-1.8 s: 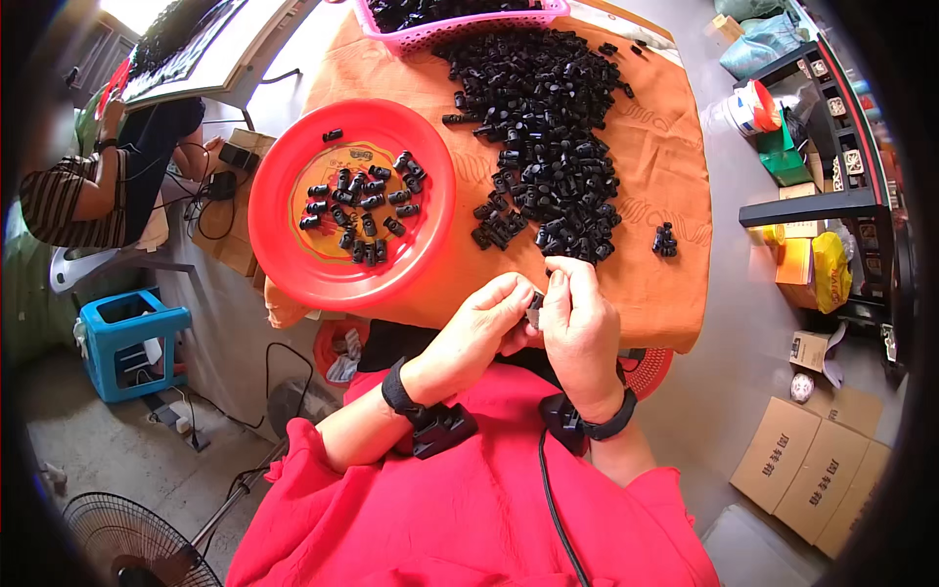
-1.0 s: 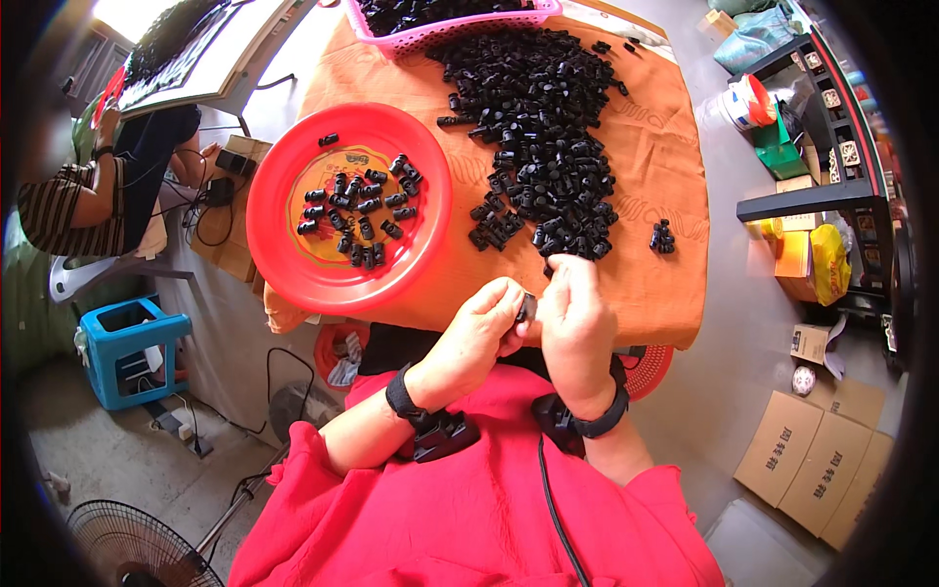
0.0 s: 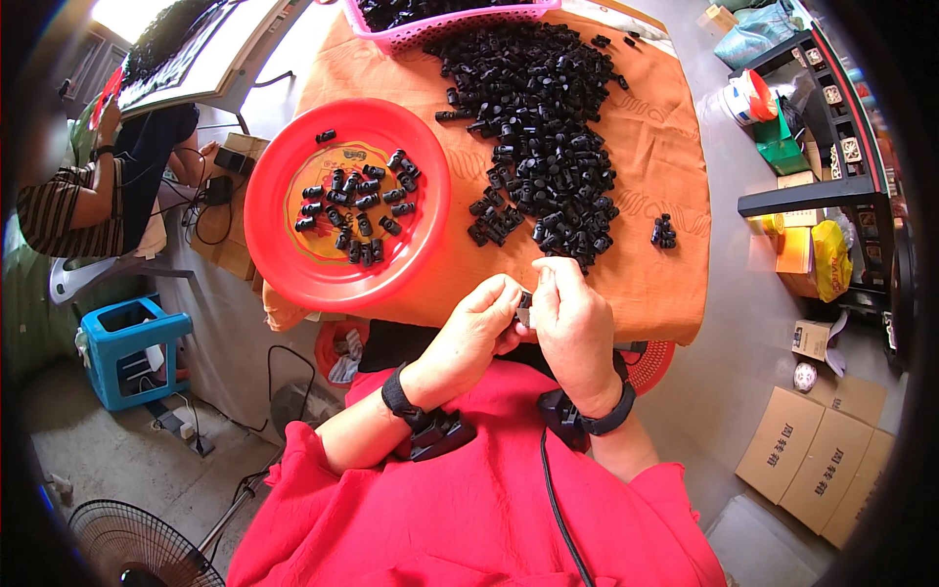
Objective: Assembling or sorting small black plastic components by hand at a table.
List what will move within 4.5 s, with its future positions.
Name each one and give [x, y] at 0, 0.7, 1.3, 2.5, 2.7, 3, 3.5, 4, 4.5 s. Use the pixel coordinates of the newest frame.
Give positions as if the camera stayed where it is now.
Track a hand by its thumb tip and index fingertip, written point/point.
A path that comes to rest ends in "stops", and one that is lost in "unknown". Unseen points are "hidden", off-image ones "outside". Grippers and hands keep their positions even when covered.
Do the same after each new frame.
small blade with white and blue wrapped handle: [525, 317] [536, 318] [526, 319] [596, 294] [593, 276] [588, 253] [566, 253] [542, 255] [591, 280]
small black plastic part: [525, 299] [522, 305] [526, 302] [483, 286] hidden hidden hidden hidden hidden
left hand: [513, 288]/[520, 306] [517, 288]/[526, 306] [516, 290]/[521, 309] [491, 252]/[506, 266] [494, 247]/[476, 223] [496, 244]/[474, 217] [506, 255]/[488, 230] [499, 268]/[483, 235] [517, 265]/[512, 253]
right hand: [545, 282]/[542, 271] [557, 281]/[553, 264] [545, 284]/[542, 272] [609, 257]/[595, 258] [615, 260]/[612, 258] [586, 245]/[592, 244] [567, 238]/[571, 228] [557, 226]/[554, 213] [601, 247]/[590, 238]

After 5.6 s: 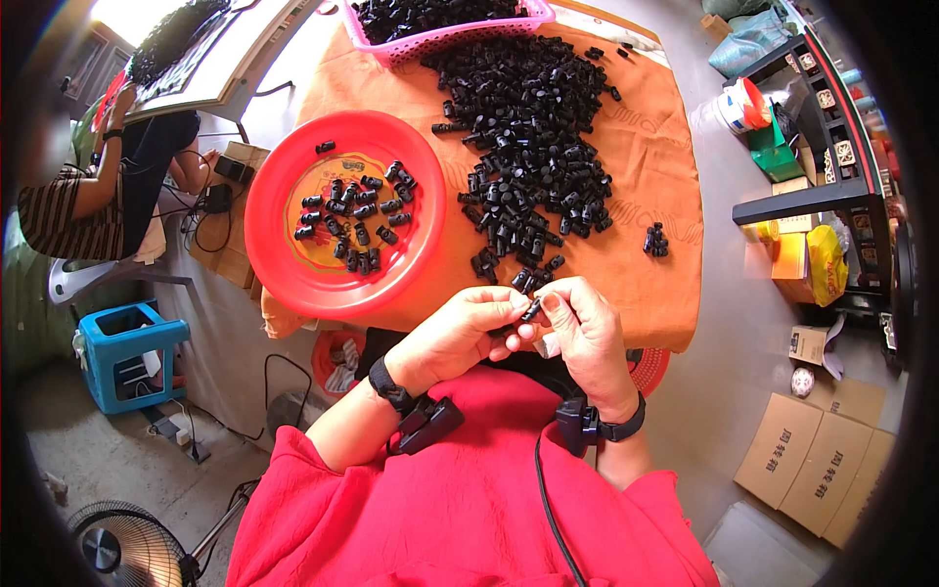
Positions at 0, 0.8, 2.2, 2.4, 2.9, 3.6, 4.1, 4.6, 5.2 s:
small blade with white and blue wrapped handle: [550, 345] [550, 353] [537, 332] [534, 330] stops
right hand: [545, 299]/[545, 303] [544, 308]/[540, 305] [552, 293]/[551, 270] [553, 290]/[552, 269] [552, 291]/[551, 272] [548, 289]/[550, 272] [546, 293]/[547, 275] [547, 293]/[548, 276] [559, 289]/[556, 273]

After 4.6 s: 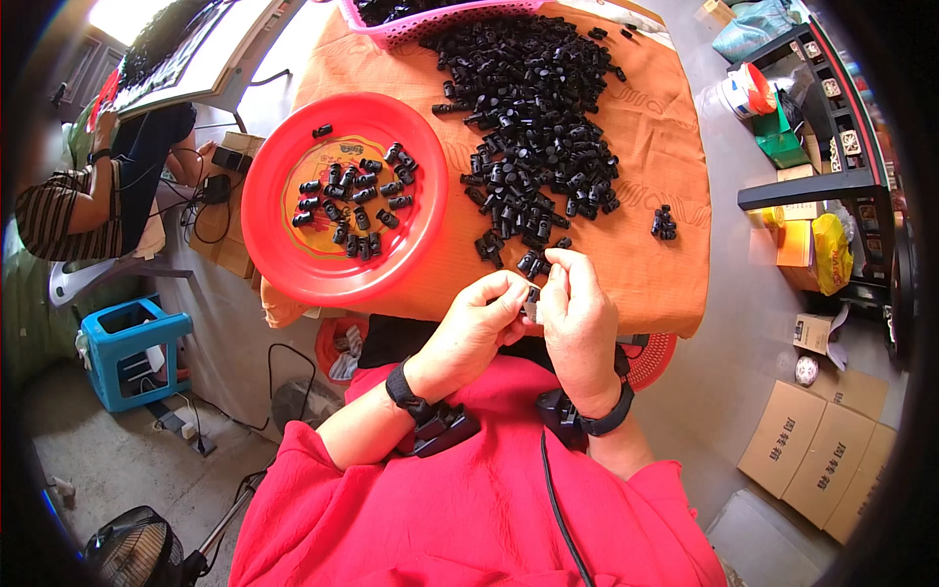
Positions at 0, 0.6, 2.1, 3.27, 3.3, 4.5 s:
small blade with white and blue wrapped handle: [531, 311] [537, 309] [539, 339] [572, 307] [571, 307] [549, 259]
small black plastic part: [533, 293] [532, 292] [528, 292] [361, 198] [359, 187] [334, 249]
left hand: [522, 284]/[527, 299] [524, 281]/[536, 291] [521, 285]/[517, 300] [388, 197]/[376, 181] [376, 194]/[361, 175] [510, 259]/[485, 221]
right hand: [553, 276]/[554, 258] [565, 272]/[562, 255] [534, 294]/[537, 296] [573, 270]/[571, 280] [572, 268]/[570, 279] [540, 254]/[559, 218]

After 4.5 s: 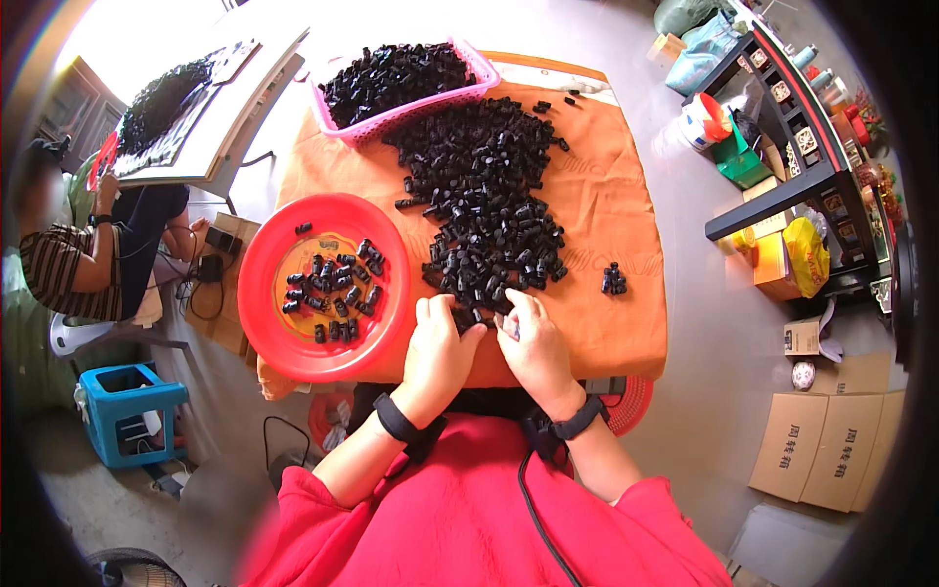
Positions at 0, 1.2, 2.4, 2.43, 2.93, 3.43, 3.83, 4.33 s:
small blade with white and blue wrapped handle: [511, 326] [452, 293] [447, 313] [447, 312] [507, 327] [587, 265] [563, 253] [541, 265]
left hand: [476, 329]/[450, 299] [457, 319]/[454, 317] [445, 335]/[436, 335] [445, 335]/[437, 335] [508, 352]/[499, 319] [490, 309]/[469, 262] [484, 303]/[447, 259] [491, 330]/[471, 280]
right hand: [502, 322]/[515, 288] [489, 370]/[482, 358] [488, 387]/[481, 358] [495, 380]/[490, 352] [518, 340]/[514, 328] [588, 274]/[592, 278] [564, 262]/[570, 260] [537, 277]/[544, 269]

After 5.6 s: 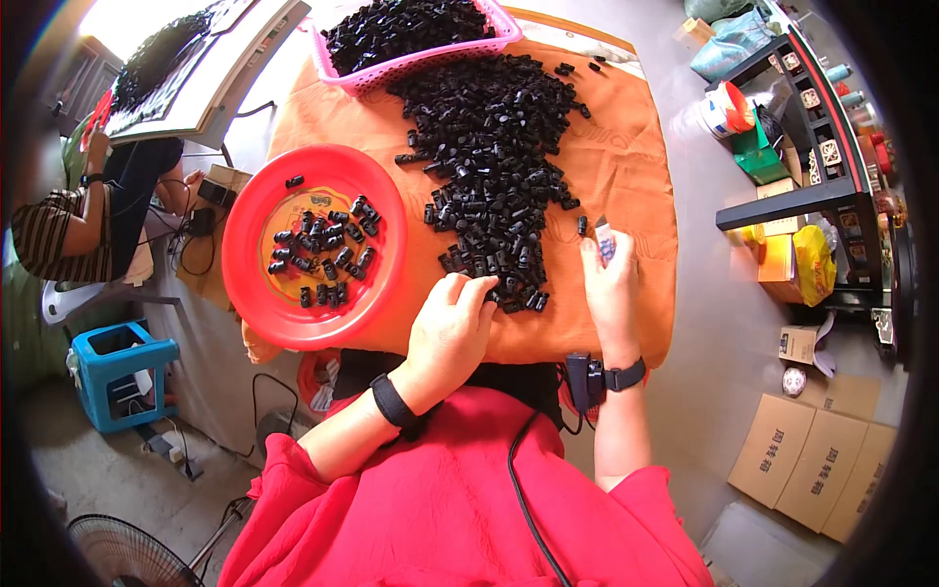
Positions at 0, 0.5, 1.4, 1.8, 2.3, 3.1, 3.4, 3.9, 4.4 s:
small blade with white and blue wrapped handle: [605, 242] [584, 245] [581, 281] [578, 286] [574, 297] [542, 330] [531, 330] [529, 316] [520, 315]
small black plastic part: hidden hidden hidden hidden [503, 297] [503, 320] [500, 333] [490, 331] [493, 336]
left hand: [489, 305]/[494, 281] [459, 303]/[461, 280] [502, 313]/[502, 295] [498, 292]/[498, 270] [502, 302]/[505, 288] [484, 318]/[499, 311] [484, 324]/[497, 326] [480, 321]/[498, 329] [483, 329]/[506, 331]
right hand: [598, 243]/[608, 236] [572, 238]/[580, 227] [561, 264]/[553, 262] [560, 270]/[551, 268] [549, 284]/[548, 275] [514, 329]/[526, 310] [506, 336]/[513, 327] [538, 318]/[528, 316] [530, 316]/[523, 317]

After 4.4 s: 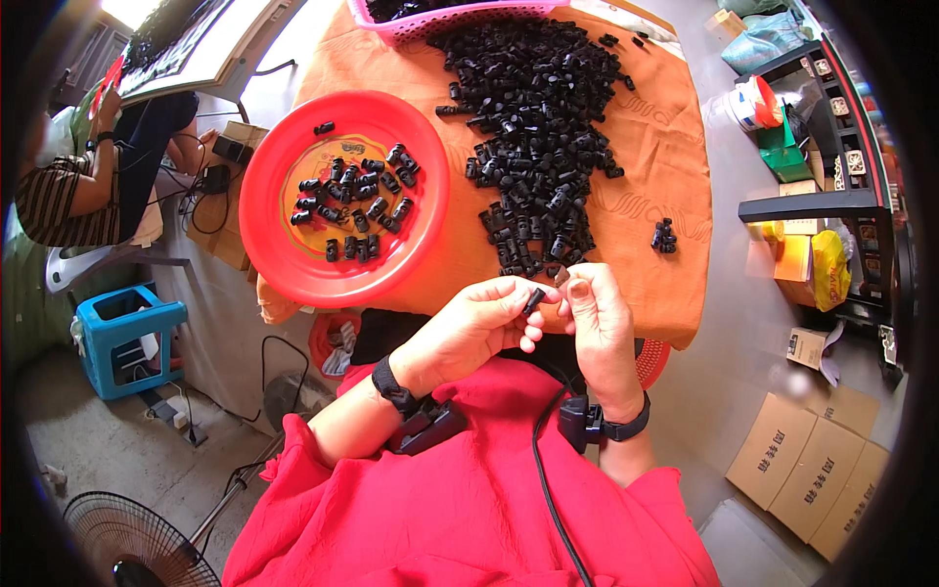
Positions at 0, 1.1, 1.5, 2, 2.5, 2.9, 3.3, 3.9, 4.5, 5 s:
small blade with white and blue wrapped handle: [563, 280] [538, 318] [524, 316] [522, 315] [519, 313] [519, 315] [573, 296] [513, 324] [614, 281] [616, 269]
small black plastic part: [534, 301] [526, 301] [527, 299] [525, 299] [522, 299] [520, 300] [511, 305] [510, 308] [506, 250] [512, 220]
left hand: [526, 292]/[547, 297] [517, 282]/[537, 299] [515, 285]/[530, 295] [511, 282]/[528, 298] [508, 282]/[522, 298] [508, 286]/[517, 302] [506, 292]/[520, 307] [507, 280]/[519, 300] [498, 229]/[506, 245] [500, 206]/[520, 208]
right hand: [575, 282]/[565, 284] [556, 291]/[555, 267] [544, 290]/[550, 256] [540, 293]/[550, 257] [542, 289]/[554, 258] [538, 292]/[553, 257] [596, 269]/[596, 243] [527, 294]/[529, 289] [625, 263]/[612, 269] [627, 254]/[616, 256]

